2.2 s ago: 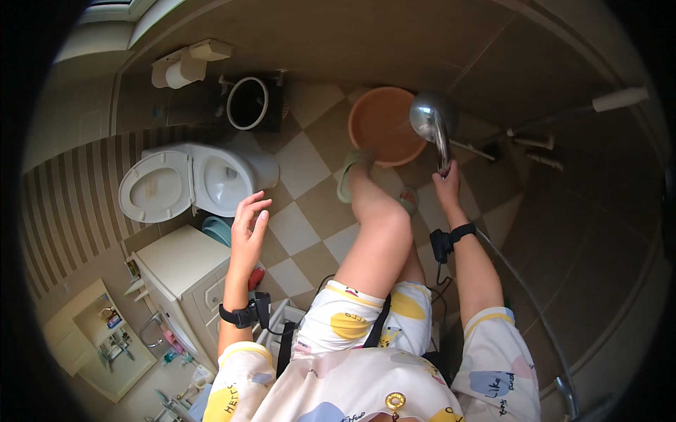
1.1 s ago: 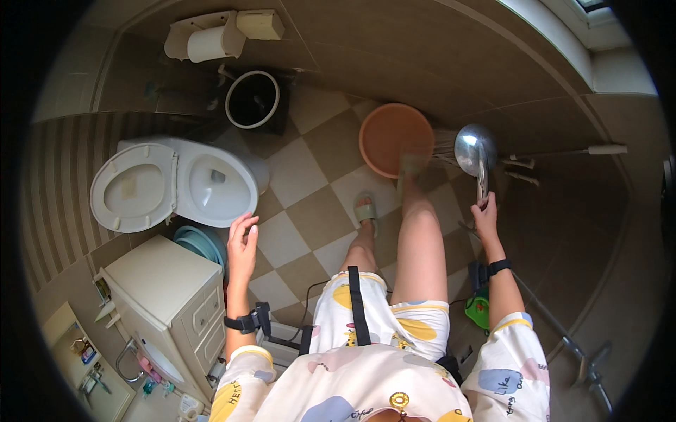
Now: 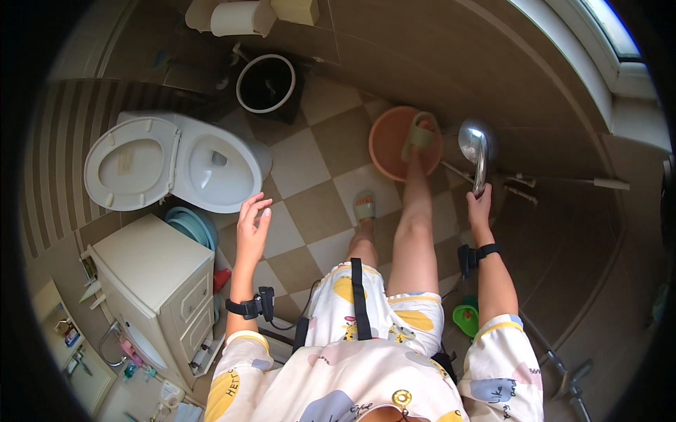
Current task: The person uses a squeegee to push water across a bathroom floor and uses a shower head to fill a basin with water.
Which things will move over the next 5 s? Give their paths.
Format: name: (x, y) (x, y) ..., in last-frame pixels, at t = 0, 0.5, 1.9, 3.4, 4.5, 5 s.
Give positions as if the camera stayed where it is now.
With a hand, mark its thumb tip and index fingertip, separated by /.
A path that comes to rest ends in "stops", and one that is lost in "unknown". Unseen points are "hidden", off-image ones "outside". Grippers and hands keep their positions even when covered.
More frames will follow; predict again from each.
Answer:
chrome handheld shower head: (476, 147) (476, 145) (474, 149) (461, 153) (470, 179) (489, 201)
chrome shower faucet lever: (561, 378) (561, 378) (561, 378) (561, 378) (556, 397) (556, 395)
left hand: (268, 211)/(270, 202) (272, 207)/(274, 197) (283, 197)/(285, 188) (335, 171)/(340, 164) (536, 374)/(540, 370) (537, 364)/(541, 360)
right hand: (470, 192)/(478, 192) (466, 190)/(474, 189) (463, 193)/(472, 194) (451, 195)/(461, 193) (449, 222)/(459, 218) (471, 245)/(478, 239)

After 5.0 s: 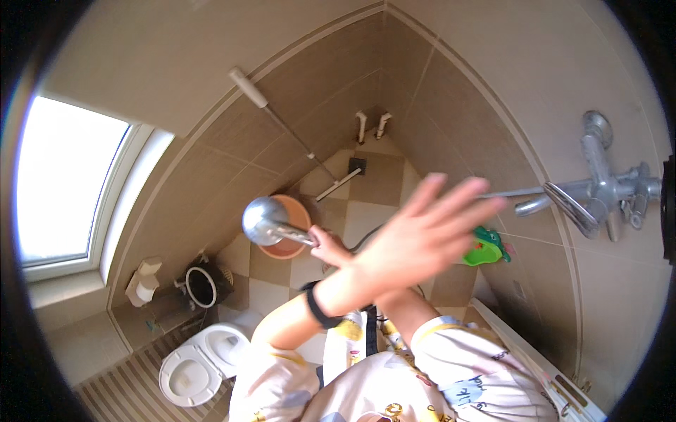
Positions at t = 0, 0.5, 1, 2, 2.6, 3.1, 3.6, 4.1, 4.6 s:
chrome handheld shower head: (270, 224) (313, 177) hidden hidden hidden hidden hidden hidden hidden
left hand: (449, 252)/(448, 241) (190, 307)/(187, 299) (184, 287)/(184, 283) (208, 305)/(206, 299) (203, 299)/(201, 293) (215, 294)/(215, 283) (215, 299)/(218, 287) (235, 318)/(237, 307) (241, 327)/(245, 318)
right hand: (310, 248)/(310, 238) (372, 218)/(374, 199) unknown

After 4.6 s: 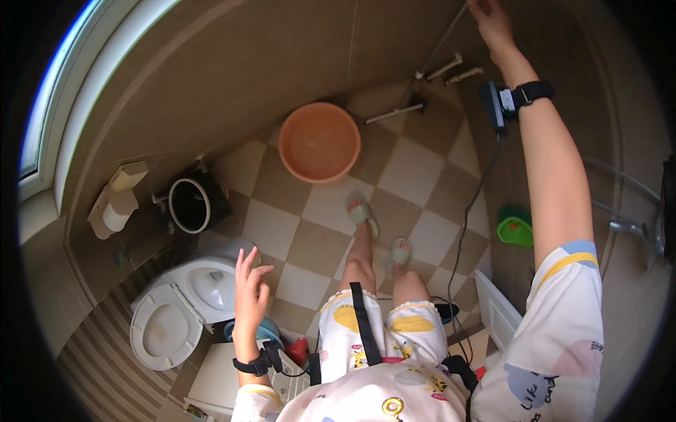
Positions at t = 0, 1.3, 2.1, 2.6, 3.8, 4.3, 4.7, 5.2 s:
long-handled floor squeegee: (419, 75) (423, 207) (426, 329) (420, 336) (457, 204) (439, 312) (427, 320) (423, 325)
left hand: (260, 284)/(269, 270) (313, 330)/(326, 324) (369, 306)/(381, 303) (389, 300)/(397, 298) (343, 299)/(355, 294) (343, 281)/(356, 277) (349, 285)/(360, 283) (374, 313)/(382, 310)
right hand: (475, 1)/(481, 6) (428, 274)/(430, 274) (436, 396)/(440, 392) (428, 397)/(431, 394) (465, 268)/(467, 267) (450, 382)/(456, 378) (430, 385)/(437, 380) (425, 384)/(430, 380)

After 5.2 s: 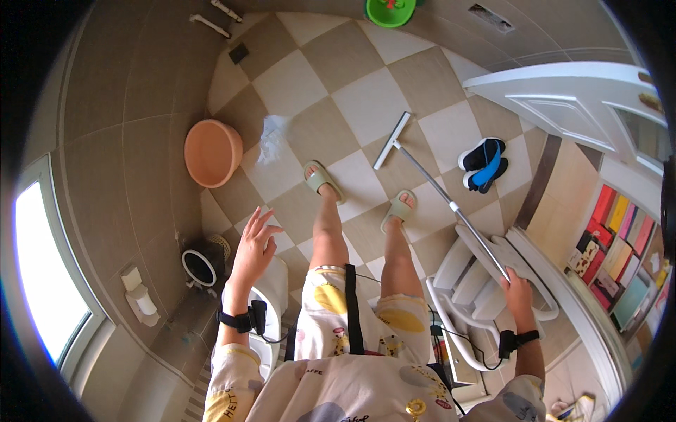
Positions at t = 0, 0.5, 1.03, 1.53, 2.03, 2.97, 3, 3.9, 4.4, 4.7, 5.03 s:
long-handled floor squeegee: (452, 205) (467, 226) (350, 114) (285, 74) (454, 181) (335, 96) (330, 89) (458, 170) (467, 135) (392, 70) (309, 35)
left hand: (269, 240)/(279, 231) (298, 238)/(309, 232) (228, 238)/(236, 229) (213, 241)/(219, 232) (245, 241)/(254, 231) (223, 242)/(230, 233) (221, 242)/(228, 233) (266, 246)/(274, 235) (280, 229)/(289, 219) (241, 216)/(247, 204) (220, 232)/(222, 218)
right hand: (505, 281)/(510, 270) (512, 298)/(513, 289) (412, 174)/(414, 165) (340, 118)/(345, 111) (500, 261)/(503, 253) (395, 153)/(397, 143) (386, 144)/(389, 135) (501, 250)/(504, 242) (520, 205)/(522, 195) (467, 116)/(466, 105) (384, 45)/(386, 39)

